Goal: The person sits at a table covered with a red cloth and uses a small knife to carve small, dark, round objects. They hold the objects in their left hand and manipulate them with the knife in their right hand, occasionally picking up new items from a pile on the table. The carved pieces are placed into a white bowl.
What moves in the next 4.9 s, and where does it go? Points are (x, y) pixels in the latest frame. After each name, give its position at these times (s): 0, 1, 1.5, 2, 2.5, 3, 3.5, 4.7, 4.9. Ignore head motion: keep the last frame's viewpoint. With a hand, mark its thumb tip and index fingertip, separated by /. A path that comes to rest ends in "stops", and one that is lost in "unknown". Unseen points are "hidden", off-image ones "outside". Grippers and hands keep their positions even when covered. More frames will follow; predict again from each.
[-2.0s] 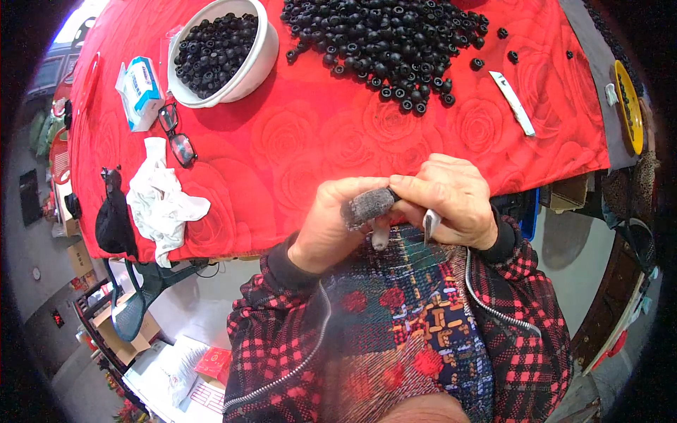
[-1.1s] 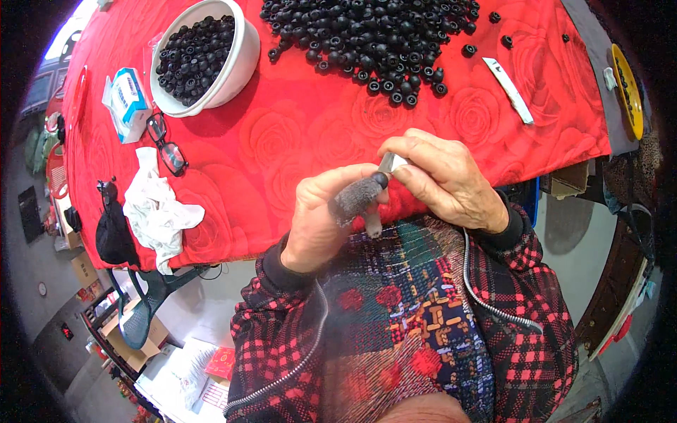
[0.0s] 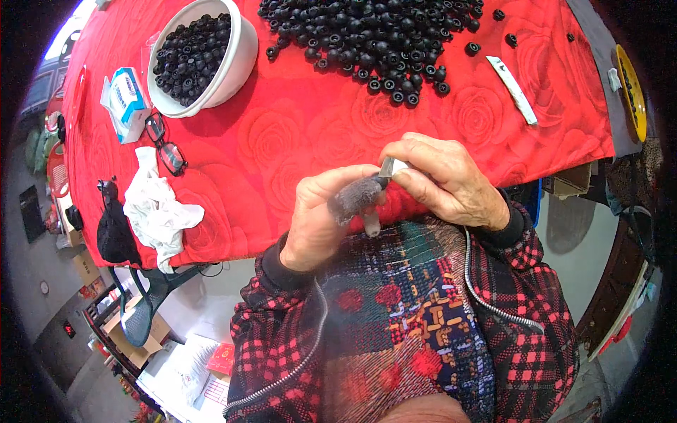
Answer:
small white-handled knife: (394, 167) (405, 198) (410, 175) (395, 176) (386, 216) (416, 185) (409, 235) (391, 172) (390, 172)
dark round bead: (381, 181) (378, 179) (384, 190) (384, 189) (359, 161) (380, 186) stops
left hand: (360, 188)/(378, 172) (356, 173)/(385, 177) (367, 196)/(385, 184) (366, 192)/(385, 179) (349, 173)/(364, 161) (362, 192)/(372, 182) (353, 187)/(380, 180) (357, 192)/(376, 172) (354, 192)/(376, 173)
right hand: (398, 178)/(390, 162) (385, 197)/(381, 168) (411, 190)/(395, 163) (401, 180)/(392, 170) (401, 214)/(392, 192) (383, 204)/(380, 181) (405, 217)/(391, 190) (399, 181)/(388, 169) (398, 180)/(388, 168)

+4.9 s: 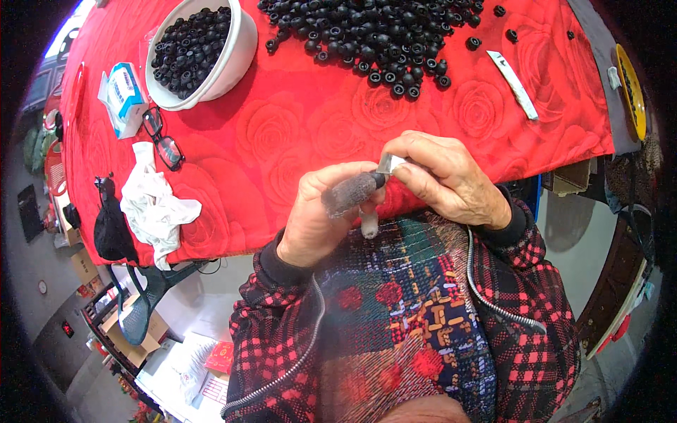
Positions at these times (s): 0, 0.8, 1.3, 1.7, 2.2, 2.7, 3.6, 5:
small white-handled knife: (391, 164) (386, 161) (387, 175) (392, 200) (384, 166) (378, 164) (375, 187) (405, 174)
dark round bead: (378, 179) (375, 174) (372, 167) (369, 173) (366, 178) (367, 180) (350, 154) (374, 180)
left hand: (355, 184)/(377, 165) (348, 171)/(374, 161) (347, 163)/(374, 162) (348, 170)/(372, 158) (356, 199)/(365, 171) (343, 183)/(367, 169) (337, 162)/(358, 151) (355, 186)/(375, 172)
right hand: (400, 172)/(389, 160) (393, 174)/(385, 166) (385, 187)/(377, 150) (398, 203)/(377, 165) (390, 177)/(375, 152) (387, 178)/(376, 158) (390, 190)/(374, 166) (411, 191)/(391, 161)

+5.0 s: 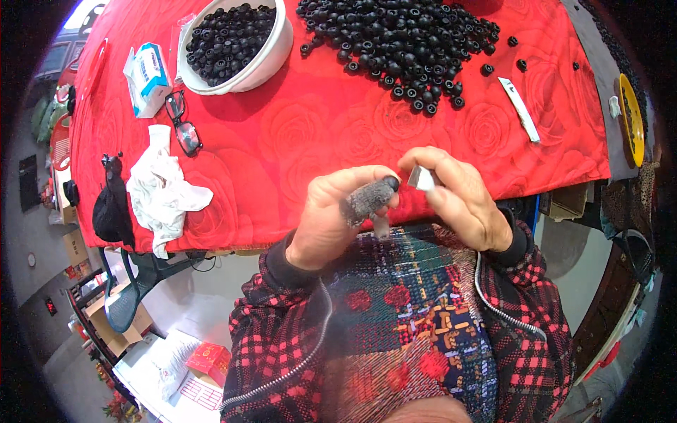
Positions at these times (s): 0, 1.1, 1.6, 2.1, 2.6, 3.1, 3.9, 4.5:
small white-handled knife: (421, 179) (403, 170) (398, 193) (398, 177) (428, 158) (418, 152) (433, 163) (426, 190)
dark round bead: (391, 183) (391, 184) (381, 171) (382, 171) (264, 84) hidden hidden hidden
dark round bead: (398, 93) (398, 93) (398, 93) (398, 93) (398, 93) (375, 94) (390, 152) (393, 185)
left hand: (374, 186)/(392, 176) (371, 186)/(389, 172) (368, 173)/(385, 166) (367, 171)/(390, 169) (246, 96)/(255, 74) (364, 91)/(365, 75) (377, 144)/(392, 152) (384, 182)/(390, 188)
right hand: (425, 194)/(409, 166) (412, 177)/(401, 168) (406, 200)/(399, 193) (394, 191)/(392, 160) (416, 157)/(423, 146) (416, 156)/(421, 140) (408, 164)/(406, 139) (391, 203)/(399, 175)

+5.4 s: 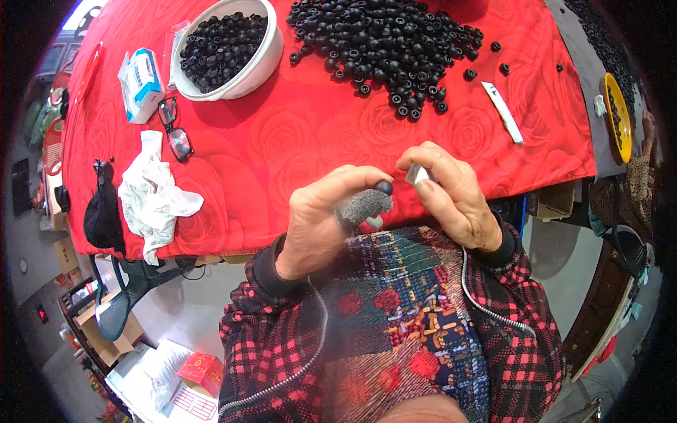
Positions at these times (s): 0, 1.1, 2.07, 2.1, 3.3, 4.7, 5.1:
small white-handled knife: (417, 174) (397, 171) (377, 239) (385, 221) (399, 172) (397, 166) (395, 160)
dark round bead: (384, 188) (380, 181) (361, 155) (364, 155) (382, 184) (380, 173) (378, 168)
left hand: (378, 205)/(385, 180) (370, 189)/(383, 174) (353, 170)/(368, 160) (352, 166)/(367, 158) (367, 187)/(383, 177) (368, 179)/(381, 168) (368, 175)/(376, 159)
right hand: (417, 187)/(407, 163) (401, 183)/(396, 163) (393, 224)/(386, 213) (396, 219)/(388, 208) (406, 181)/(396, 160) (401, 174)/(394, 158) (397, 170)/(394, 155)

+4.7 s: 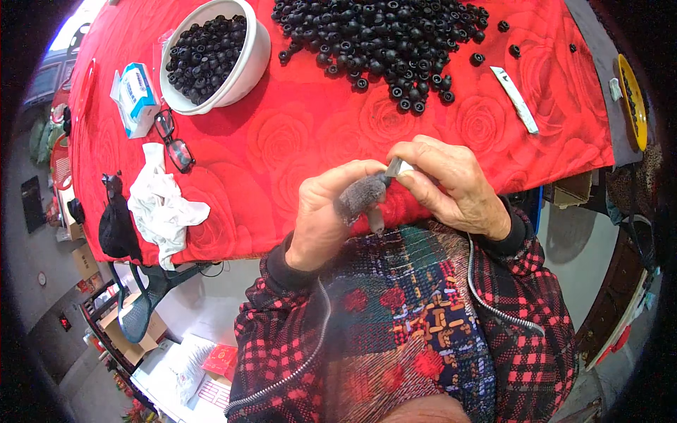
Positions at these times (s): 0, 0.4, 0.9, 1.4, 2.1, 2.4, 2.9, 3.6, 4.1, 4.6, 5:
small white-handled knife: (400, 168) (397, 162) (395, 159) (397, 167) (381, 187) (406, 156) (408, 144) (415, 134) (406, 157) (420, 146) (403, 150)
dark round bead: (382, 178) (379, 172) (376, 167) (382, 180) (376, 173) (251, 97) hidden hidden hidden hidden hidden
dark round bead: hidden hidden hidden hidden hidden hidden (356, 94) (375, 143) (386, 166) (384, 169) (379, 164)
left hand: (369, 185)/(384, 169) (369, 179)/(378, 160) (365, 176)/(374, 156) (364, 182)/(382, 169) (364, 176)/(374, 159) (226, 115)/(235, 94) (344, 92)/(341, 80) (368, 155)/(372, 127) (368, 168)/(386, 149) (381, 183)/(389, 156) (376, 182)/(382, 149)
right hand: (404, 176)/(397, 159) (401, 172)/(397, 155) (399, 168)/(395, 151) (402, 181)/(394, 165) (381, 195)/(375, 156) (404, 165)/(406, 145) (406, 155)/(412, 132) (413, 148)/(408, 126) (402, 170)/(395, 137) (411, 164)/(404, 134) (405, 162)/(394, 133)

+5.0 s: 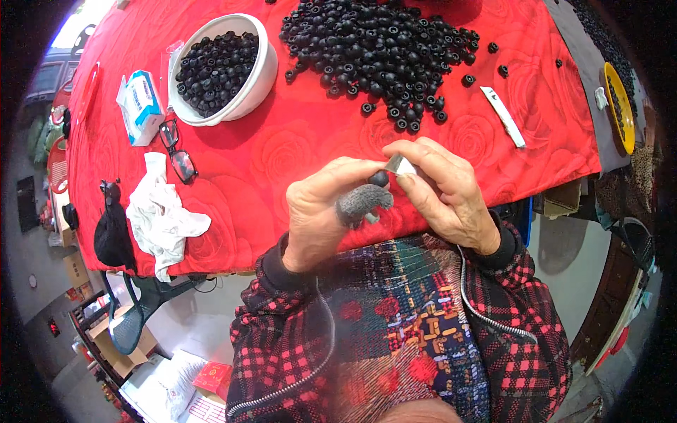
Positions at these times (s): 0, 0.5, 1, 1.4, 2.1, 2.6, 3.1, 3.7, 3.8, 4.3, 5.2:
small white-handled knife: (401, 166) (390, 166) (389, 160) (388, 160) (388, 156) (388, 159) (384, 168) (388, 187) (376, 230) (400, 194) (419, 164)
dark round bead: (379, 179) (370, 175) (368, 170) (365, 167) (365, 166) (365, 167) (366, 180) (369, 184) (342, 163) (379, 185) (191, 84)
left hand: (376, 196)/(381, 165) (367, 186)/(375, 164) (361, 183)/(372, 162) (359, 182)/(371, 158) (360, 184)/(371, 156) (358, 184)/(369, 158) (355, 190)/(372, 175) (351, 179)/(365, 173) (340, 168)/(358, 168) (367, 196)/(384, 191) (179, 101)/(171, 82)
right hand: (402, 177)/(392, 150) (397, 179)/(384, 151) (395, 171)/(384, 149) (394, 172)/(385, 148) (392, 169)/(387, 146) (393, 172)/(386, 146) (392, 179)/(382, 160) (392, 200)/(384, 185) (389, 223)/(380, 207) (394, 200)/(386, 175) (413, 171)/(408, 152)

